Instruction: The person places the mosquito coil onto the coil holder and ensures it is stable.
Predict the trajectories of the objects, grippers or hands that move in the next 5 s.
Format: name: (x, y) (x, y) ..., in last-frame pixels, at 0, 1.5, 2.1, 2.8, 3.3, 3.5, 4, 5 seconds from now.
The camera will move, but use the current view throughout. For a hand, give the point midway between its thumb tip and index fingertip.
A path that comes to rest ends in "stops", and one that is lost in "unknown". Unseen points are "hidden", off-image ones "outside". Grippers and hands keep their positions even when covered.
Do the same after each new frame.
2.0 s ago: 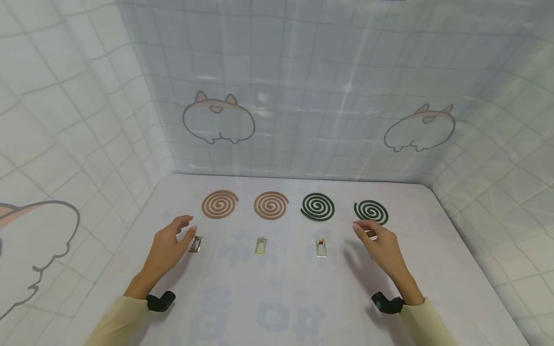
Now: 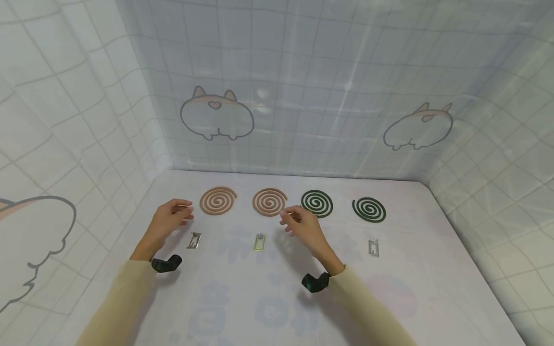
right hand: (273, 214) (219, 211) (215, 209) (216, 206) (219, 206) (219, 206) (219, 208) (217, 197)

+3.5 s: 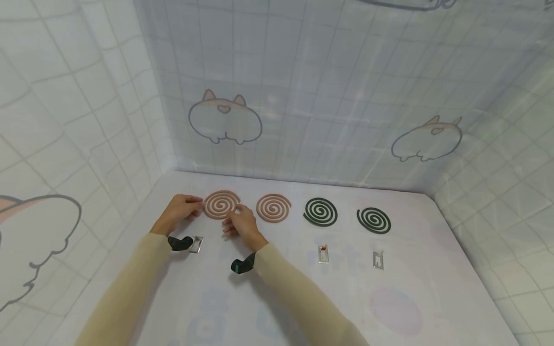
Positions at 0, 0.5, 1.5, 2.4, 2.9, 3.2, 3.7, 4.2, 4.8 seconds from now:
brown spiral mosquito coil: (222, 205) (220, 205) (216, 201) (218, 202) (217, 204) (215, 206) (212, 210) (207, 217) (203, 222)
left hand: (193, 204) (193, 204) (190, 200) (192, 203) (191, 205) (190, 207) (185, 214) (181, 219) (176, 222)
right hand: (223, 209) (223, 211) (222, 201) (218, 204) (216, 206) (214, 210) (210, 214) (206, 219) (202, 225)

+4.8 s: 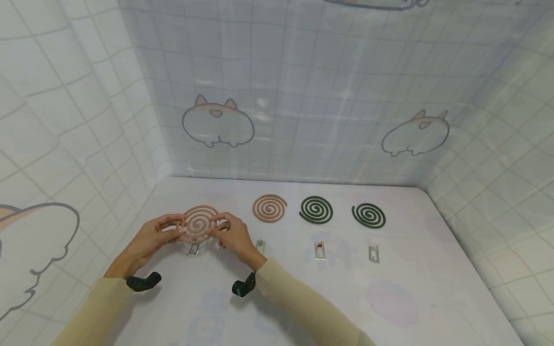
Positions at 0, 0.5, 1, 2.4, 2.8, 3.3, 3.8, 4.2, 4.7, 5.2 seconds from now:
brown spiral mosquito coil: (200, 223) (196, 227) (194, 233) stops
left hand: (174, 225) (171, 229) (168, 234) (171, 238) stops
right hand: (198, 226) (194, 232) (192, 237) stops

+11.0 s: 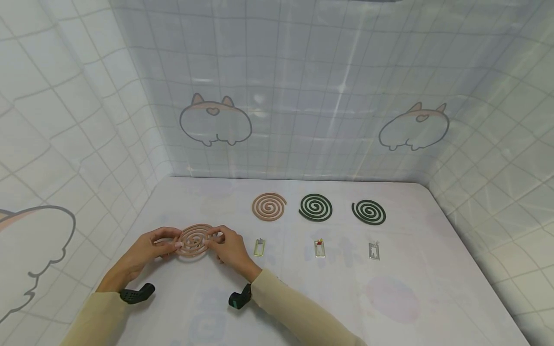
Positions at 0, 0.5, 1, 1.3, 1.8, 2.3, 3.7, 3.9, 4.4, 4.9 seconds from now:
left hand: (170, 241) (169, 241) (166, 240) (162, 235) (172, 225) (191, 216) (238, 207) (241, 208) (245, 206) (249, 205)
right hand: (195, 239) (196, 240) (200, 237) (202, 232) (212, 224) (231, 215) (263, 205) (263, 205) (268, 204) (272, 202)

